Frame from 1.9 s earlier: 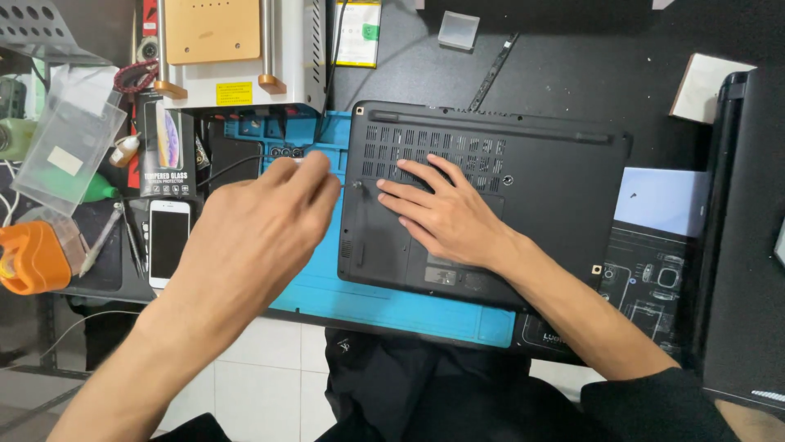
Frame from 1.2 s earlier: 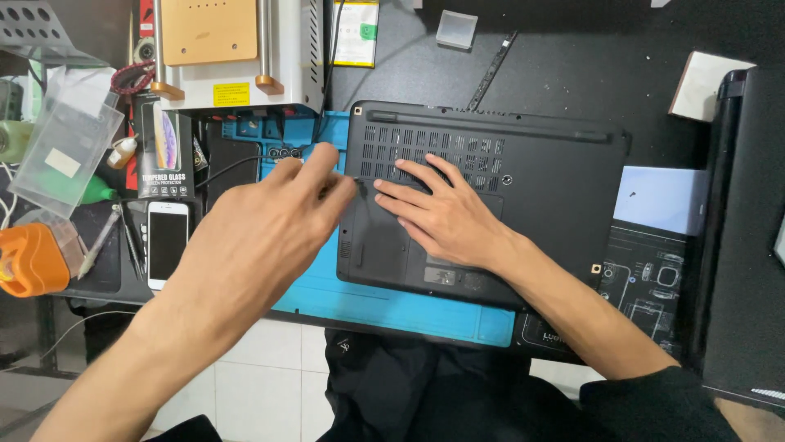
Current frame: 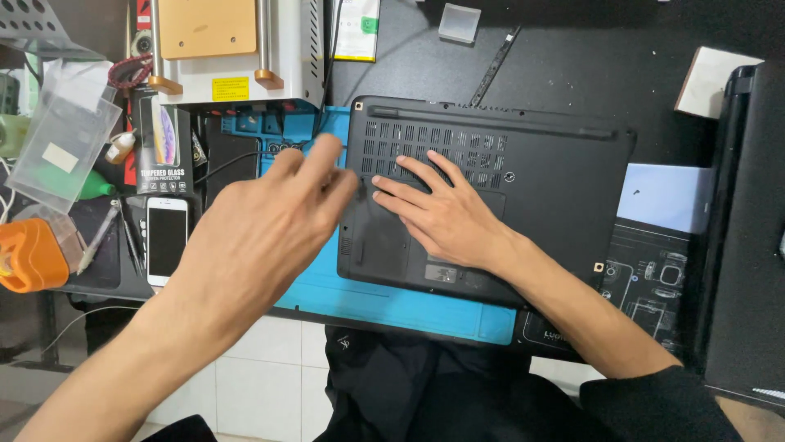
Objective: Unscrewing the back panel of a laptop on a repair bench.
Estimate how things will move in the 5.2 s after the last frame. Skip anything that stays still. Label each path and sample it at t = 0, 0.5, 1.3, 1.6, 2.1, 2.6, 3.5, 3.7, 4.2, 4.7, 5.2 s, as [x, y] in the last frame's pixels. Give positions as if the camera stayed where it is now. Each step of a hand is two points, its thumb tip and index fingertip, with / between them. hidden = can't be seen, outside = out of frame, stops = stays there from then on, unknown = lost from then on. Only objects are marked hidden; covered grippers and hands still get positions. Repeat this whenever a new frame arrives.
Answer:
black-handled precision screwdriver: [338, 177] [328, 175] [312, 179] [312, 182] [304, 181] [304, 179] [279, 184] [294, 194] [370, 153] [389, 131] [395, 138]
left hand: [298, 213]/[315, 184] [292, 211]/[315, 175] [272, 206]/[290, 172] [268, 206]/[286, 175] [259, 208]/[280, 177] [294, 195]/[274, 180] [262, 190]/[229, 205] [272, 200]/[260, 193] [351, 154]/[348, 150] [369, 126]/[367, 124] [375, 132]/[370, 129]
right hand: [405, 222]/[378, 197] [407, 228]/[378, 199] [404, 225]/[376, 199] [405, 224]/[377, 198] [404, 224]/[378, 199] [408, 229]/[375, 197] [403, 223]/[374, 195] [412, 190]/[406, 158] [479, 144]/[474, 134] [489, 137]/[488, 121] [472, 158]/[476, 132]

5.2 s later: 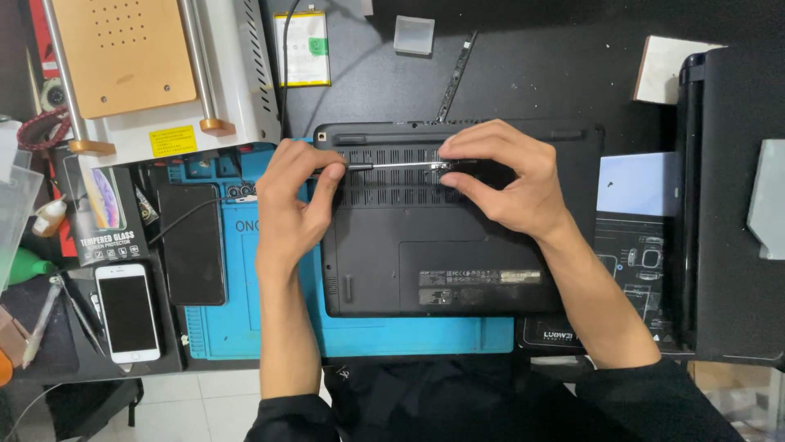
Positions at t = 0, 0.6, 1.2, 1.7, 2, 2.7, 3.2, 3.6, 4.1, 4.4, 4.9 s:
right hand: [445, 177]/[447, 153] [444, 174]/[448, 157] [448, 167]/[447, 154] [447, 160]/[447, 154] [448, 156]/[452, 152] [448, 157]/[450, 152] [449, 157]/[451, 152] [450, 153]/[457, 150] [449, 149]/[452, 146] [460, 144]/[454, 145] [445, 161]/[444, 150]

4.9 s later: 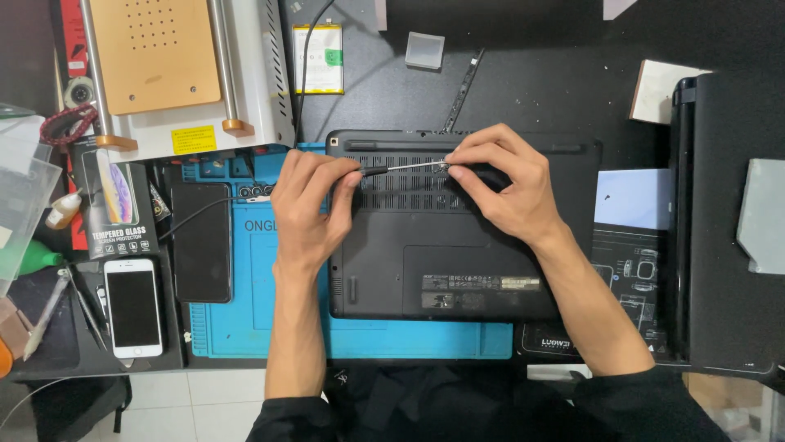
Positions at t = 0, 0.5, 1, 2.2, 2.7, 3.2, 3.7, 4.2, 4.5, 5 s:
black-handled precision screwdriver: [375, 171] [351, 161] [352, 162] [349, 167] [352, 171] [343, 170] [335, 179] [323, 203] [312, 233] [270, 237]
left hand: [356, 170]/[352, 166] [325, 161]/[325, 157] [329, 156]/[321, 165] [322, 158]/[315, 178] [330, 161]/[317, 178] [325, 165]/[316, 166] [313, 172]/[304, 177] [308, 198]/[292, 203] [301, 232]/[282, 236] [266, 241]/[236, 257]
right hand: [454, 171]/[454, 160] [474, 141]/[476, 139] [464, 151]/[465, 142] [467, 146]/[476, 141] [458, 160]/[466, 152] [446, 166]/[452, 158] [439, 170]/[442, 160] [419, 204]/[421, 191] [392, 231]/[388, 217] [376, 250]/[356, 217]

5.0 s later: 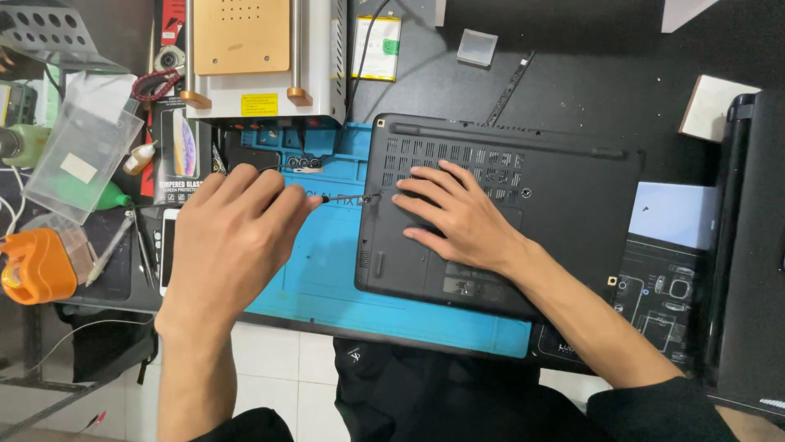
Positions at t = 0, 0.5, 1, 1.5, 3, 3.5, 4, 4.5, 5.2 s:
black-handled precision screwdriver: [319, 199] [331, 197] [346, 207] [344, 205] [348, 205] [352, 211] [354, 212] [333, 201] [344, 197]
left hand: [315, 202]/[286, 211] [329, 200]/[298, 207] [335, 208]/[303, 215] [334, 209]/[304, 214] [331, 215]/[324, 205] [334, 221]/[329, 212] [337, 223]/[338, 212] [321, 215]/[311, 217] [323, 232]/[350, 194]
right hand: [410, 236]/[397, 200] [409, 235]/[395, 199] [415, 217]/[420, 205] [419, 214]/[420, 203] [420, 208]/[425, 200] [420, 210]/[426, 199] [419, 210]/[426, 199] [410, 229]/[401, 196] [406, 230]/[392, 198]

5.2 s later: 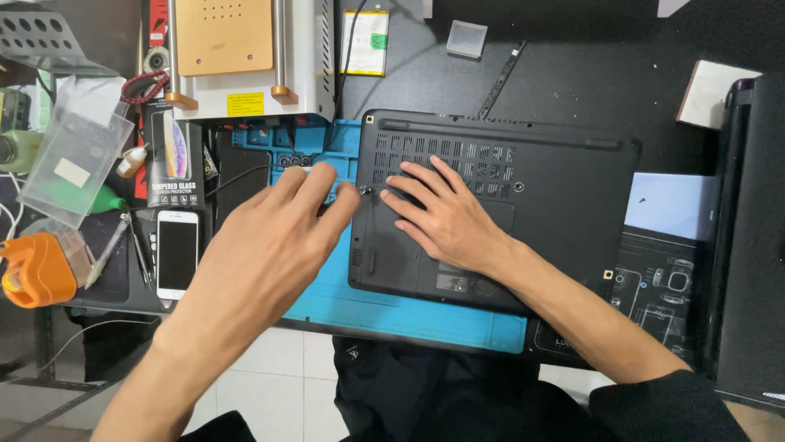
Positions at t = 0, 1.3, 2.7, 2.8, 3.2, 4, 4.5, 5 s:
black-handled precision screwdriver: [329, 196] [339, 194] hidden hidden hidden hidden [352, 194] [376, 142]
left hand: [309, 232]/[335, 193] [310, 205]/[303, 200] [319, 222]/[320, 209] [343, 215]/[347, 195] [334, 219]/[343, 199] [341, 217]/[358, 187] [298, 210]/[305, 192] [359, 139]/[347, 134]
right hand: [400, 227]/[384, 195] [401, 226]/[383, 196] [402, 229]/[385, 197] [403, 228]/[398, 207] [404, 228]/[393, 205] [403, 229]/[399, 209] [405, 230]/[388, 198] [460, 171]/[453, 148]

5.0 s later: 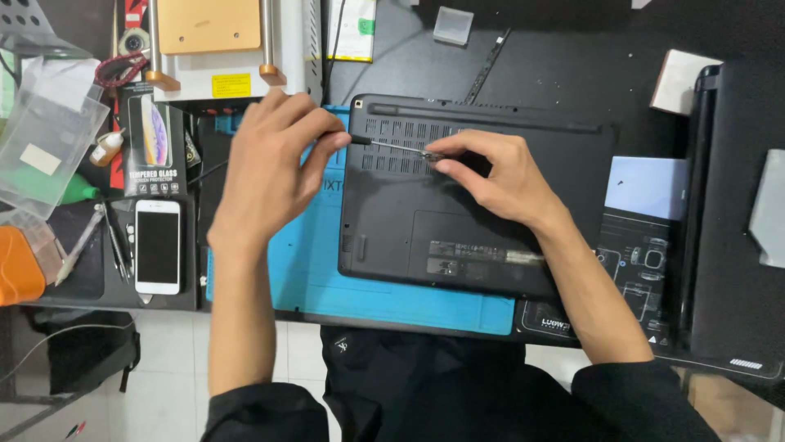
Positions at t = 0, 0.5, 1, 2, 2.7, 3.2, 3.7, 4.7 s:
black-handled precision screwdriver: [362, 140] [390, 156] [394, 161] [394, 160] [390, 158] [390, 155] [371, 183] [330, 172]
left hand: [345, 138]/[333, 133] [372, 149]/[370, 151] [377, 152]/[373, 155] [377, 154]/[374, 159] [369, 152]/[367, 157] [377, 157]/[370, 150] [358, 192]/[347, 176] [322, 182]/[334, 157]
right hand: [442, 168]/[434, 146] [467, 172]/[466, 154] [473, 172]/[473, 158] [473, 158]/[481, 151] [495, 150]/[501, 144] [494, 147]/[497, 141] [459, 187]/[458, 175] [563, 179]/[622, 127]

